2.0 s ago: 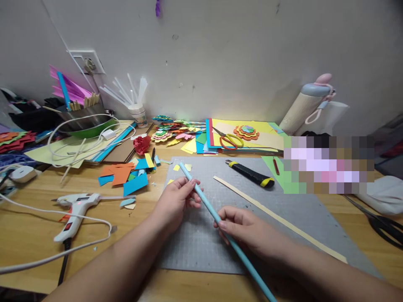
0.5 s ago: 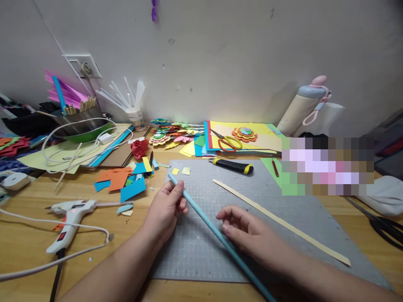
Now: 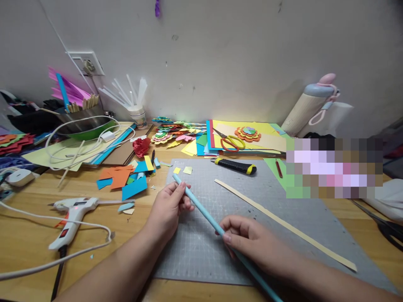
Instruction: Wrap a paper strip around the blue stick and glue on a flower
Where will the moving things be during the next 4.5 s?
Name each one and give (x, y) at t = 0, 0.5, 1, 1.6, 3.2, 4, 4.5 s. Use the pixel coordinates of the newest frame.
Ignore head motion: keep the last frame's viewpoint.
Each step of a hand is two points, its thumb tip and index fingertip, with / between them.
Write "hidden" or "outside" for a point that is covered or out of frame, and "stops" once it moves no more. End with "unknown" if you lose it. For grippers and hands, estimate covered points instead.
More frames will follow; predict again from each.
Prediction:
light blue stick: (220, 230) (225, 230) (174, 212) (191, 212) (187, 216) stops
beige paper strip: (278, 219) (275, 217) (258, 209) (250, 228) (238, 216) (238, 220) (236, 212)
left hand: (190, 181)/(190, 188) (195, 186)/(195, 190) (191, 155)/(193, 162) (204, 167)/(208, 168) (188, 166)/(189, 168) stops
right hand: (218, 240)/(223, 240) (236, 203)/(237, 204) (227, 186)/(231, 187) (210, 189)/(217, 191) unknown

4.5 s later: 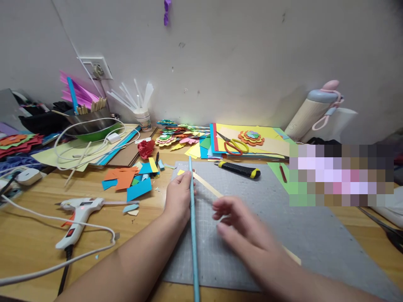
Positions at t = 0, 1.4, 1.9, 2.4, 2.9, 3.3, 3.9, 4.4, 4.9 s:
light blue stick: (193, 221) (218, 217) (218, 218) (217, 220) (212, 224) (216, 226) (226, 231) (220, 228) (229, 224)
beige paper strip: (242, 215) (249, 196) (246, 188) (248, 196) (270, 241) (242, 253) (200, 254) (219, 265) (232, 244)
left hand: (193, 169)/(195, 173) (199, 168)/(198, 173) (201, 168)/(199, 173) (204, 170)/(204, 176) (209, 174)/(207, 181) (210, 174)/(207, 180) (212, 176)/(210, 185) (207, 171)/(206, 177) (208, 170)/(205, 176)
right hand: (207, 225)/(206, 210) (215, 213)/(209, 202) (214, 214)/(209, 204) (228, 189)/(214, 179) (218, 214)/(208, 191) (212, 190)/(212, 189) (205, 202)/(207, 195) (206, 209)/(207, 211) (217, 201)/(219, 209)

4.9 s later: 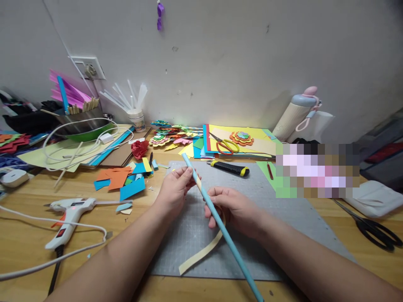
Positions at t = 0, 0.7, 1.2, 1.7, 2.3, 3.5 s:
light blue stick: (217, 217) (260, 215) (231, 213) (216, 194) (221, 196) (221, 210)
beige paper strip: (219, 235) (273, 213) (246, 225) (224, 198) (236, 210) (226, 229)
left hand: (198, 168)/(196, 174) (216, 183)/(211, 187) (209, 188)/(204, 191) (193, 175)/(190, 179) (184, 169)/(184, 169) (195, 176)/(195, 176)
right hand: (206, 197)/(209, 205) (253, 209)/(259, 215) (212, 205)/(212, 200) (220, 207)/(215, 207) (230, 203)/(230, 213) (213, 205)/(210, 201)

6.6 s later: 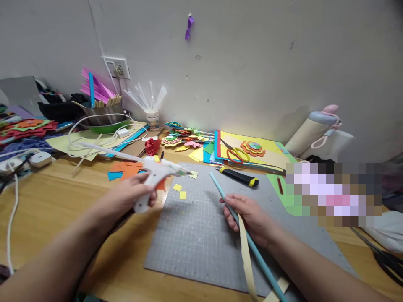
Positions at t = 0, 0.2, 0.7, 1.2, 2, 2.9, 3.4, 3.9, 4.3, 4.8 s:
light blue stick: (243, 231) (245, 229) (239, 220) (227, 228) (244, 221) (245, 219) (246, 220) (248, 220) (250, 219) (244, 223)
beige paper strip: (247, 268) (247, 265) (253, 258) (235, 261) (246, 254) (247, 253) (247, 254) (248, 253) (250, 252) (249, 258)
white hot glue gun: (156, 177) (190, 180) (181, 175) (192, 191) (191, 196) (190, 196) (190, 196) (191, 191) (185, 177) (188, 185)
left hand: (158, 191)/(156, 186) (192, 185)/(192, 187) (190, 180)/(196, 182) (212, 202)/(203, 199) (193, 197)/(182, 203) (184, 187)/(187, 201) (186, 192)/(186, 194) (194, 201)/(181, 207) (189, 183)/(193, 188) (196, 189)/(198, 207)
right hand: (223, 197)/(222, 202) (225, 195)/(226, 199) (224, 194)/(217, 200) (211, 203)/(208, 215) (230, 190)/(233, 198) (231, 190)/(233, 197) (231, 189)/(235, 195) (232, 189)/(236, 196) (236, 187)/(238, 194) (229, 193)/(232, 199)

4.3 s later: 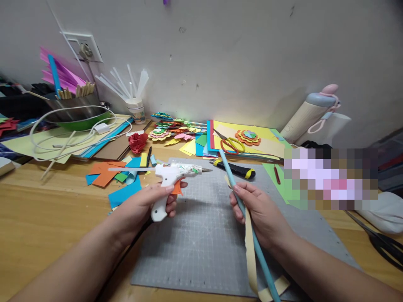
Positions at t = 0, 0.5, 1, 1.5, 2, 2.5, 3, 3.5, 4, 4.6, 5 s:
light blue stick: (248, 221) (242, 226) (242, 226) (241, 225) (242, 225) (242, 225) (244, 226) (255, 227) (246, 230) (238, 228) (235, 230)
beige paper strip: (251, 260) (250, 268) (256, 268) (256, 269) (257, 269) (256, 268) (262, 271) (278, 281) (276, 278) (261, 277) (260, 278)
white hot glue gun: (171, 179) (176, 187) (178, 191) (176, 190) (173, 187) (171, 186) (179, 189) (198, 202) (198, 188) stops
left hand: (176, 185)/(183, 189) (185, 192)/(190, 210) (188, 194)/(184, 218) (186, 193)/(180, 219) (183, 191)/(176, 217) (182, 189)/(179, 214) (186, 195)/(177, 202) (203, 220)/(191, 185) (221, 204)/(219, 211) (219, 203)/(216, 213) (215, 200)/(212, 211)
right hand: (231, 185)/(234, 192) (224, 193)/(227, 198) (224, 193)/(227, 206) (223, 194)/(226, 205) (224, 195)/(226, 205) (224, 194)/(227, 203) (227, 195)/(230, 203) (234, 190)/(237, 199) (230, 205)/(227, 208) (227, 205)/(226, 209) (223, 206)/(223, 211)

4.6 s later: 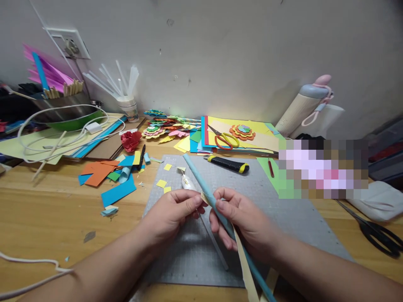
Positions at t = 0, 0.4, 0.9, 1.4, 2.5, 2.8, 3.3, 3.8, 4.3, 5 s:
light blue stick: (225, 222) (223, 224) (222, 225) (222, 228) (222, 227) (221, 231) (226, 227) (232, 221) (230, 224) (222, 229)
beige paper strip: (246, 268) (245, 270) (246, 272) (241, 270) (247, 275) (250, 284) (257, 273) (273, 271) (279, 274) (275, 277)
left hand: (207, 198)/(206, 208) (203, 195)/(201, 207) (205, 197)/(204, 208) (206, 198)/(204, 211) (206, 205)/(203, 214) (209, 212)/(203, 215) (215, 220)/(204, 210) (208, 210)/(207, 214) (205, 199)/(203, 207) (204, 201)/(205, 198)
right hand: (214, 200)/(216, 204) (211, 201)/(212, 206) (211, 204)/(214, 212) (208, 208)/(215, 214) (206, 217)/(220, 221) (206, 224)/(220, 230) (216, 207)/(221, 214) (223, 200)/(227, 211) (219, 202)/(223, 215) (212, 211)/(213, 216)

